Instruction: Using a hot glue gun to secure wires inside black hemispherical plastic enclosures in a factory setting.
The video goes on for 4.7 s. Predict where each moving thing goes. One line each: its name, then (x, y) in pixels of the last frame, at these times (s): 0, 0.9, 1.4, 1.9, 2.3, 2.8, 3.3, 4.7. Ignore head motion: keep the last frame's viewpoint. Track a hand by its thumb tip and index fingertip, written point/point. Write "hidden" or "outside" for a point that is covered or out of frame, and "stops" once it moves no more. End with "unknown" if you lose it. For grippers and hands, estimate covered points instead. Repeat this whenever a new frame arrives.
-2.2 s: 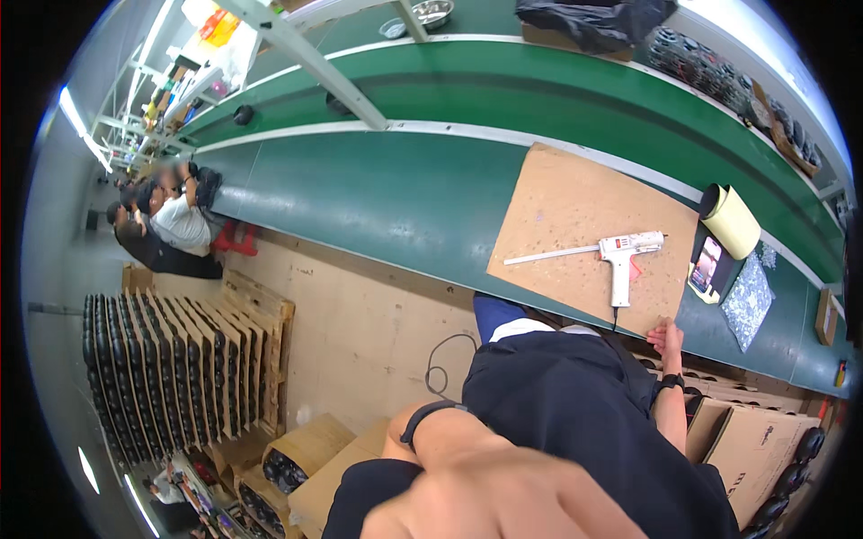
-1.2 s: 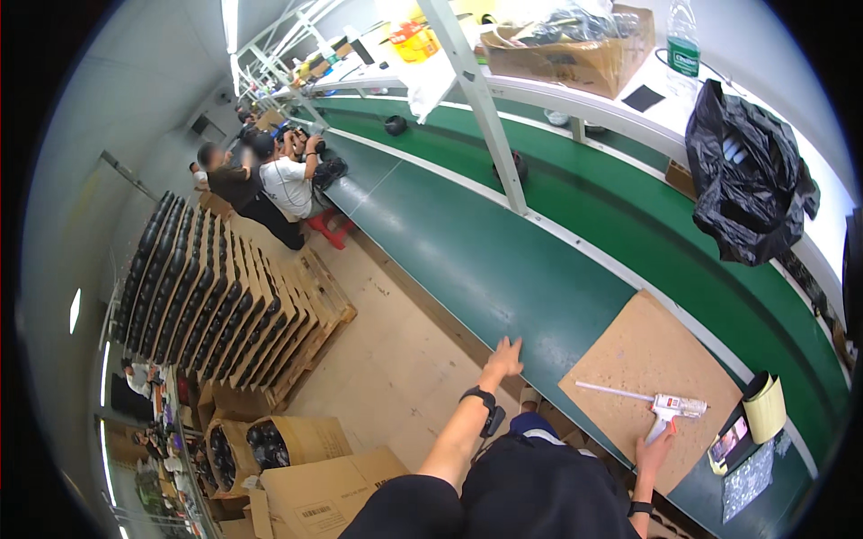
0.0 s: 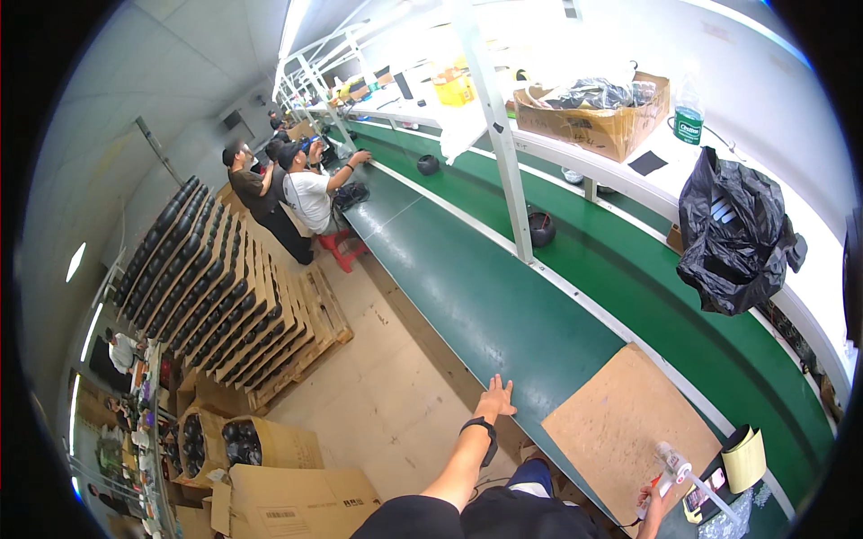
white hot glue gun: (674, 468) (680, 420) (686, 436) (698, 446) (706, 476) (653, 502) outside (564, 535)
black round enclosure with wires: (538, 228) (557, 221) (587, 245) (654, 409) (654, 437) (638, 432) (626, 436) (626, 436)
right hand: (651, 489)/(661, 478) (630, 515)/(647, 503) (614, 521)/(625, 514) (624, 517)/(630, 513) (623, 519)/(630, 512) (617, 527)/(624, 521) (598, 528)/(599, 525) (596, 500)/(607, 494)

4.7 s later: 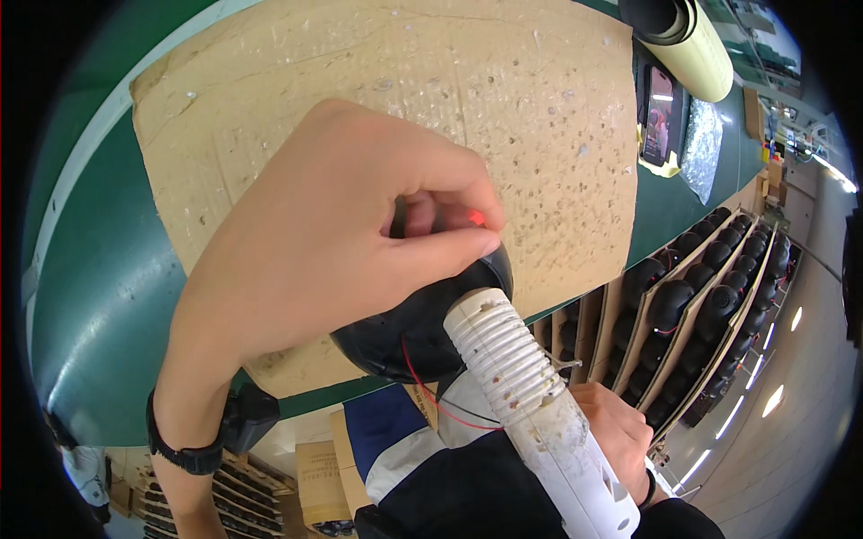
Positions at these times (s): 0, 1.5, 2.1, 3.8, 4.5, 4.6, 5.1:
white hot glue gun: (542, 420) (546, 453) (518, 458) (644, 395) (527, 126) (563, 180) (563, 180)
black round enclosure with wires: (421, 307) (421, 307) (421, 307) (385, 281) (92, 431) (131, 487) (645, 504)
left hand: (461, 244)/(467, 229) (372, 319)/(371, 297) (419, 259)/(422, 235) (400, 362)/(296, 239) unknown
right hand: (546, 440)/(556, 415) (545, 471)/(541, 439) (534, 464)/(538, 438) (584, 411)/(599, 387) (479, 229)/(537, 186) (544, 303)/(594, 268) (662, 433)/(658, 430)

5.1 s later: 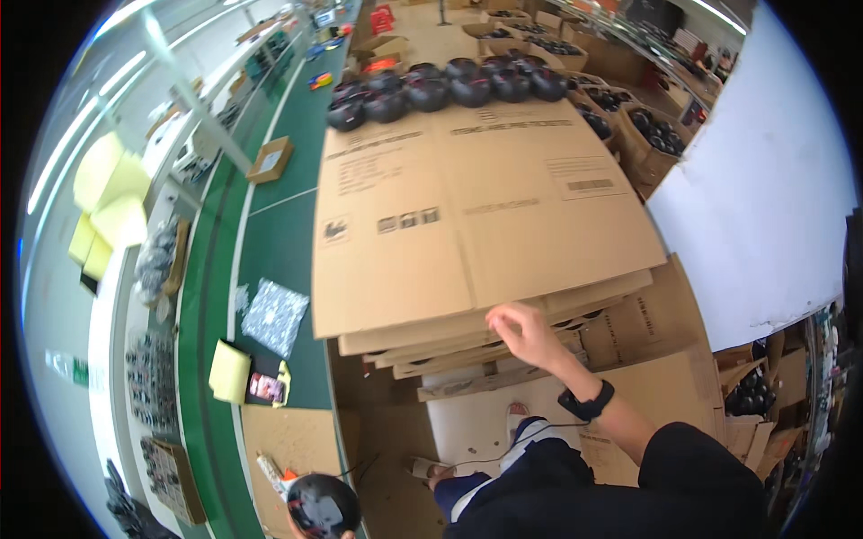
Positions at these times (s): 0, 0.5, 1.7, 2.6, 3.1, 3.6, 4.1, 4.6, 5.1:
black round enclosure with wires: (324, 507) (524, 137) (567, 108) (567, 108) (567, 108) (567, 108) (567, 108) hidden hidden
left hand: (345, 532)/(285, 512) (529, 166)/(494, 121) (467, 250)/(467, 242) (609, 466)/(605, 467) (549, 535)/(547, 532) outside outside outside outside
right hand: (492, 323)/(492, 324) (549, 249)/(559, 225) (563, 248)/(567, 227) (432, 377)/(431, 381) (438, 415)/(432, 416) (320, 446)/(300, 436) (324, 448)/(306, 437) (329, 436)/(313, 425) (318, 431)/(300, 425)

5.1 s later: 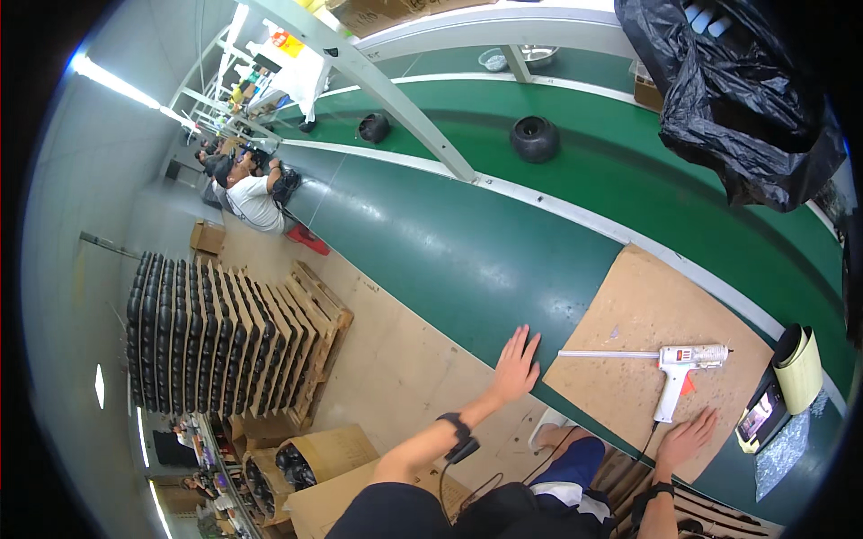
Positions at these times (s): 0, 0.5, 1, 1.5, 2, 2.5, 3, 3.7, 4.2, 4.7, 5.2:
white hot glue gun: (688, 361) (688, 361) (688, 361) (688, 361) (682, 353) (698, 356) (701, 437) (686, 444) (658, 450) (624, 433) (617, 421)
black round enclosure with wires: (534, 139) (534, 139) (534, 139) (534, 139) (534, 139) (534, 139) (622, 223) (600, 380) (617, 373) stops
left hand: (534, 366)/(535, 336) (420, 400)/(413, 382) (517, 300)/(509, 276) (519, 305)/(511, 281) (513, 306)/(504, 281) (592, 195)/(598, 157) (611, 230)/(609, 216) (570, 374)/(569, 377) (598, 387)/(603, 377) (617, 373)/(624, 370) (626, 370)/(633, 363)
right hand: (692, 422)/(712, 407) (693, 421)/(713, 406) (694, 423)/(714, 406) (695, 428)/(715, 410) (649, 405)/(687, 394) (672, 394)/(700, 387) (648, 459)/(661, 448) (637, 492)/(648, 482) (616, 503)/(626, 494) (591, 485)/(605, 472) (583, 471)/(605, 458)

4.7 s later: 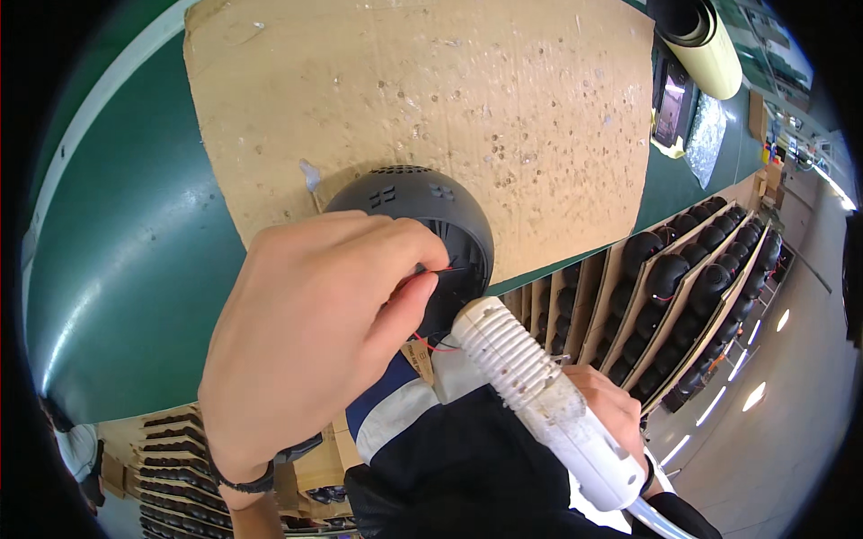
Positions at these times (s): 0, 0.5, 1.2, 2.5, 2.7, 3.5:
white hot glue gun: (553, 404) (519, 403) (534, 405) (533, 405) (540, 396) (455, 400)
left hand: (409, 279)/(419, 263) (424, 261)/(426, 238) (388, 343)/(380, 347) (333, 321)/(330, 319) (322, 298)/(313, 290) (342, 248)/(327, 237)
right hand: (549, 432)/(550, 400) (519, 432)/(535, 399) (527, 439)/(543, 411) (537, 438)/(538, 410) (540, 431)/(547, 400) (496, 420)/(498, 389)

